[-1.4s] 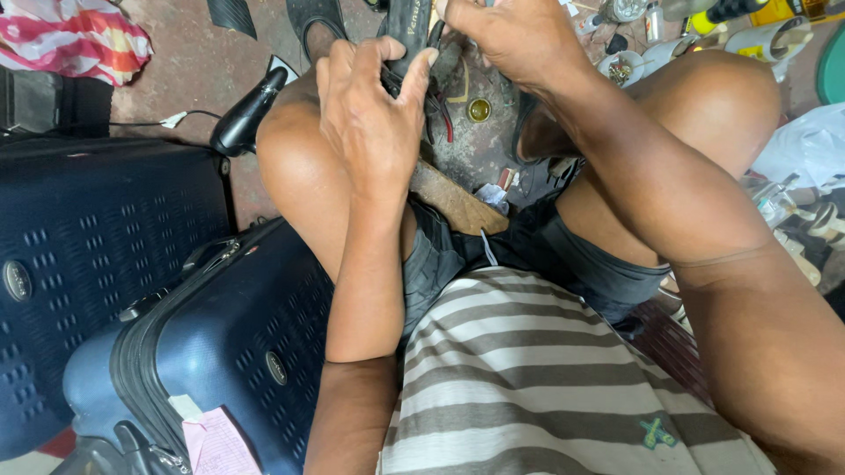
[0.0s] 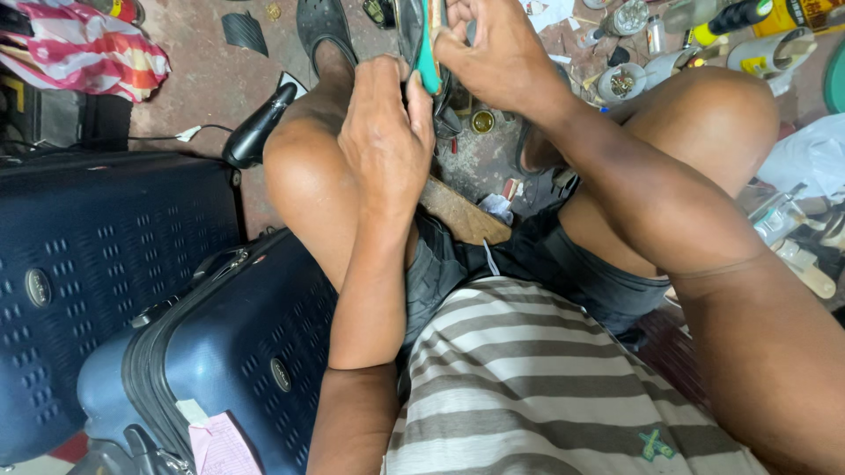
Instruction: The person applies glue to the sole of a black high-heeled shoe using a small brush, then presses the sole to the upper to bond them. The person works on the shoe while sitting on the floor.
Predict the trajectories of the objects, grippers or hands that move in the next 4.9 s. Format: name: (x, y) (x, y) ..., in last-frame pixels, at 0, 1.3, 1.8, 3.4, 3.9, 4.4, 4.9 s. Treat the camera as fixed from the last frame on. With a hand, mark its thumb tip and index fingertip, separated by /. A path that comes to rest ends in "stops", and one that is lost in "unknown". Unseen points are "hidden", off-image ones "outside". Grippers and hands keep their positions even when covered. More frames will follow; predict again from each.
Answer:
black high-heeled shoe with green lining: (422, 42) (416, 59) (409, 43) (392, 78) (374, 79) (358, 80) (335, 92)
flat dark glue applicator: hidden (529, 116) (535, 119) (492, 88) hidden hidden hidden
small glass jar of yellow glue: (483, 121) (483, 121) (483, 121) (483, 121) (483, 121) (483, 121) (482, 101)
left hand: (416, 74)/(403, 71) (396, 50)/(345, 8) outside/(320, 24) unknown
right hand: (443, 36)/(462, 36) (459, 67)/(452, 72) (468, 50)/(445, 55) (449, 110)/(429, 91) unknown

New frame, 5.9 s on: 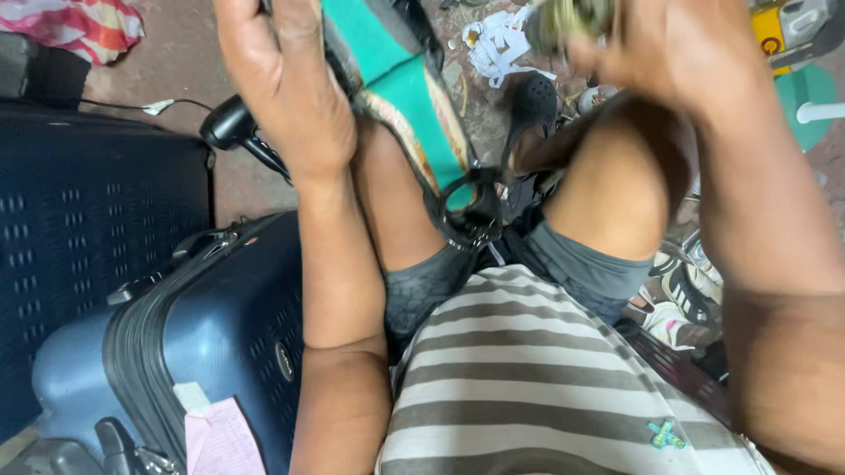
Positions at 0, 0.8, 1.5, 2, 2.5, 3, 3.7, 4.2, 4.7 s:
black high-heeled shoe with green lining: (393, 82) (380, 145) (385, 145) (402, 166) (402, 163) (401, 160) (404, 152) (405, 154) (397, 152)
flat dark glue applicator: hidden (654, 88) (603, 75) (605, 105) (583, 112) (565, 78) (556, 144) (548, 206) (700, 108)
small glass jar of yellow glue: (568, 24) (534, 103) stops
left hand: outside (318, 79)/(315, 52) (326, 93)/(308, 60) (329, 113)/(329, 103) unknown
right hand: (580, 65)/(613, 15) (619, 80)/(610, 74) (618, 73)/(616, 73) (625, 104)/(638, 95) (599, 120)/(603, 104) (579, 78)/(573, 66) (784, 69)/(768, 52) (585, 199)/(605, 171) (727, 117)/(721, 98)

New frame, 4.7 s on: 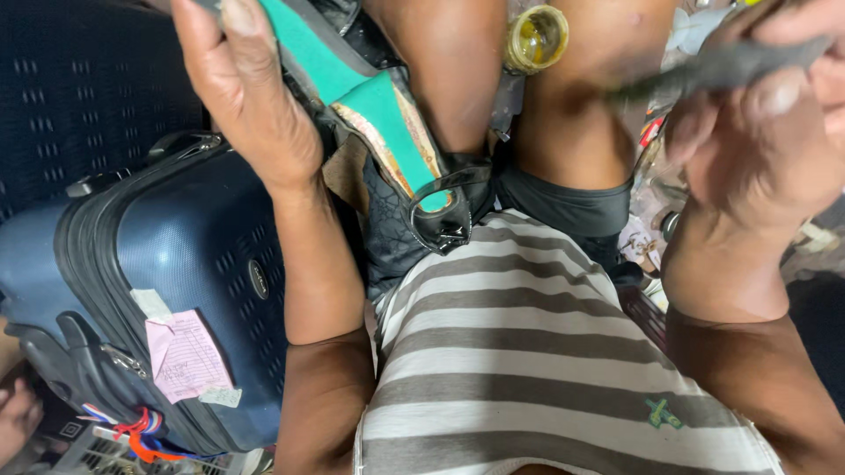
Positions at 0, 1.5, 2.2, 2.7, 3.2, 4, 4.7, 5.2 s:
black high-heeled shoe with green lining: (359, 90) (384, 84) (384, 84) (382, 82) stops
flat dark glue applicator: (720, 69) (456, 133) (450, 115) (430, 102) (410, 111) (438, 119) (560, 36) (578, 31)
left hand: (242, 14)/outside (296, 10)/outside (294, 0)/outside (291, 8)/outside (282, 2)/outside (295, 2)/outside outside outside
right hand: (750, 82)/(747, 58) (470, 138)/(465, 112) (486, 122)/(449, 121) (462, 118)/(434, 109) (453, 126)/(421, 114) (491, 130)/(452, 125) (615, 69)/(603, 49) unknown

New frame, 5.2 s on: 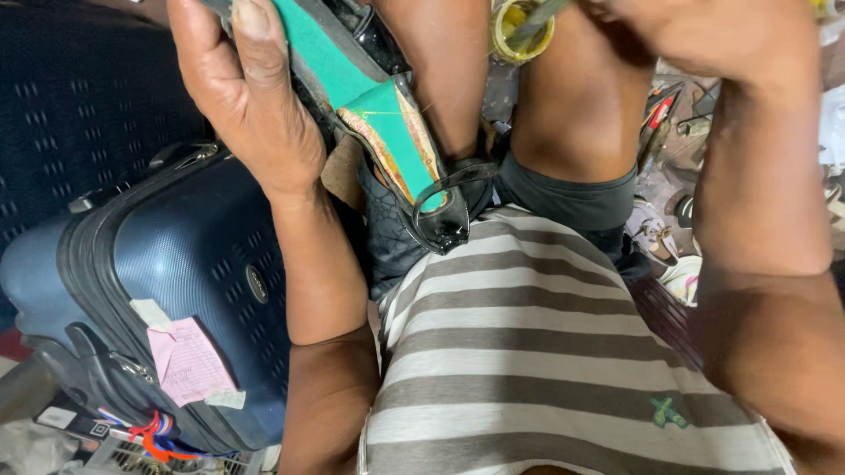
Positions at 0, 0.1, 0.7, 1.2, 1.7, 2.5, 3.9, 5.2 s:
black high-heeled shoe with green lining: (359, 90) (358, 86) (363, 88) (362, 90) (369, 97) (370, 89) (388, 74) (352, 84)
flat dark glue applicator: (575, 18) (579, 17) (616, 149) (400, 131) (415, 161) (382, 125) (459, 126) outside
left hand: (254, 6)/outside (250, 8)/outside (260, 4)/(271, 5) (264, 14)/(263, 2) (281, 20)/(266, 2) (274, 20)/outside outside/(277, 40) (259, 27)/outside

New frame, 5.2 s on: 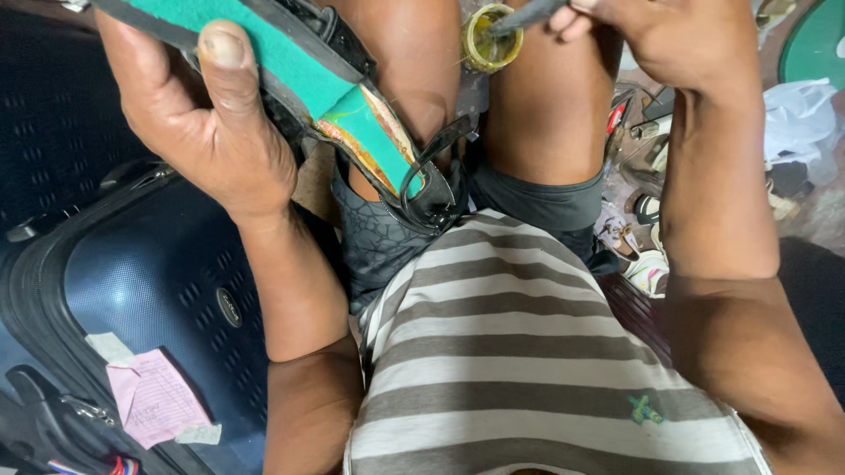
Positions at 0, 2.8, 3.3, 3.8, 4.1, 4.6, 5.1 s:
black high-heeled shoe with green lining: (323, 99) hidden hidden hidden (316, 94) (318, 89) (335, 76)
flat dark glue applicator: (531, 13) (392, 97) (394, 95) (509, 74) (553, 49) (526, 41) (740, 28)
right hand: (578, 0)/(561, 11) (445, 165)/(414, 148) (449, 150)/(414, 145) (547, 106)/(550, 97) (587, 72)/(584, 47) (532, 48)/(526, 28) (800, 54)/(773, 18)

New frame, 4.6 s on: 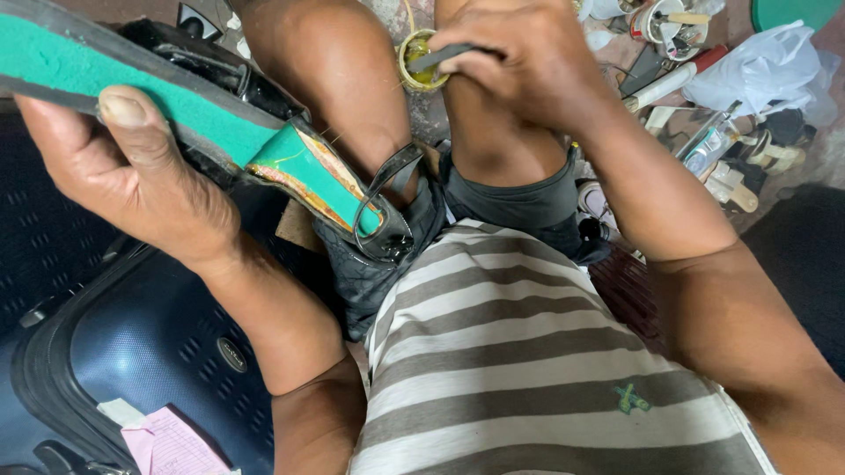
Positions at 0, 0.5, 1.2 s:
black high-heeled shoe with green lining: (244, 139) (261, 123) (268, 118)
flat dark glue applicator: (452, 54) (640, 20) (476, 129)
left hand: (121, 100)/(56, 32) (131, 68)/(121, 62) (147, 48)/(151, 103)
right hand: (460, 59)/(448, 42) (698, 40)/(669, 6) (528, 152)/(546, 89)

